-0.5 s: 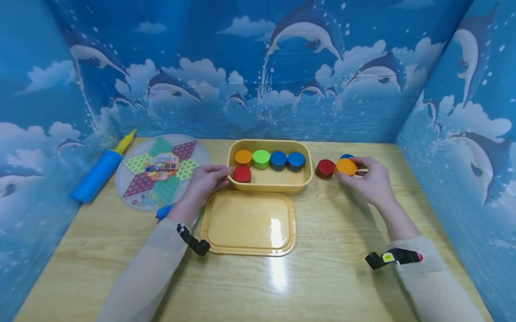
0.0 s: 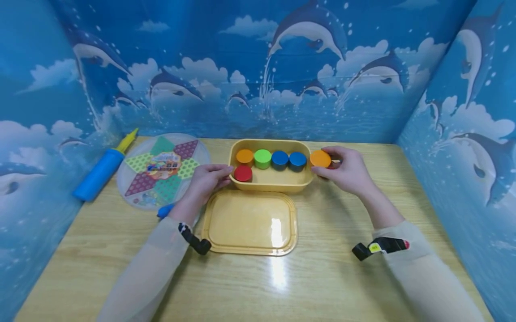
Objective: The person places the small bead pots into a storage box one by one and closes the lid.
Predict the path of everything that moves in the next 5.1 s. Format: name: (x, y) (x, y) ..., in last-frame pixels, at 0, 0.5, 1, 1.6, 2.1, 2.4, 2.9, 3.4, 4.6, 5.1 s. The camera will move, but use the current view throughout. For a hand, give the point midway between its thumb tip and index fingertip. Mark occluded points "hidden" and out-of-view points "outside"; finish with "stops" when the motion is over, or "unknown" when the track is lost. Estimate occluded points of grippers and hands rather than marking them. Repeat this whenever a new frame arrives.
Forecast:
orange-lidded bead pot: (320, 161) (288, 163) (270, 170) (262, 174) stops
red-lidded bead pot: (327, 168) (327, 168) (327, 168) (327, 168) (327, 168) (327, 168) (327, 168) (327, 168) (327, 169) (328, 157)
right hand: (316, 158) (284, 162) (266, 168) (260, 173) (262, 172) (272, 168) (303, 166) (328, 165) (327, 166) (326, 155)

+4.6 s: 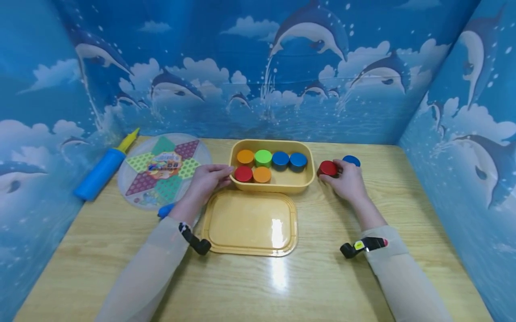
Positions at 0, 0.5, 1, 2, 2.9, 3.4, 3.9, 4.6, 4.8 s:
red-lidded bead pot: (327, 170) (328, 158) (300, 163) (281, 176) stops
right hand: (328, 167) (327, 156) (298, 162) (281, 175) (304, 165) (334, 157) (352, 155) (348, 161) (346, 158)

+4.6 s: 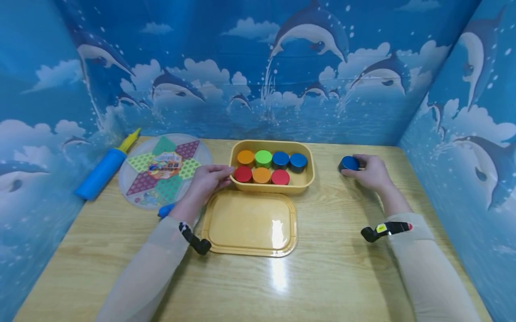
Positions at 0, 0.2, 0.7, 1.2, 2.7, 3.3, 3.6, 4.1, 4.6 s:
blue-lidded bead pot: (349, 165) (347, 162) (329, 160) (310, 162) (297, 175) (296, 176) stops
left hand: (231, 167) (231, 167) (230, 167) (230, 167) (230, 167) (230, 167) (231, 167) (224, 170) (207, 190)
right hand: (348, 162) (346, 159) (327, 157) (308, 161) (294, 175) (293, 177) (293, 176) (303, 169) (317, 183)

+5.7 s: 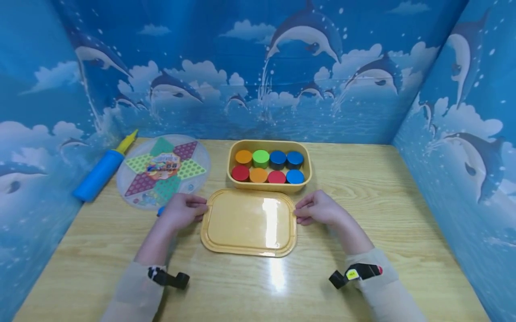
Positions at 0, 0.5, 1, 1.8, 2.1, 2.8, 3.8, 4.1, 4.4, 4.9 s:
yellow plastic box lid: (249, 222) (254, 216) (265, 187) (273, 155) (273, 158) (276, 150) (275, 158) (274, 158) (271, 157) (269, 159)
left hand: (206, 206) (205, 197) (214, 173) (219, 148) (215, 165) (223, 149) (237, 159) (236, 161) stops
right hand: (294, 212) (302, 203) (316, 184) (326, 147) (323, 148) (328, 143) (312, 162) (308, 165) (304, 164) (300, 167)

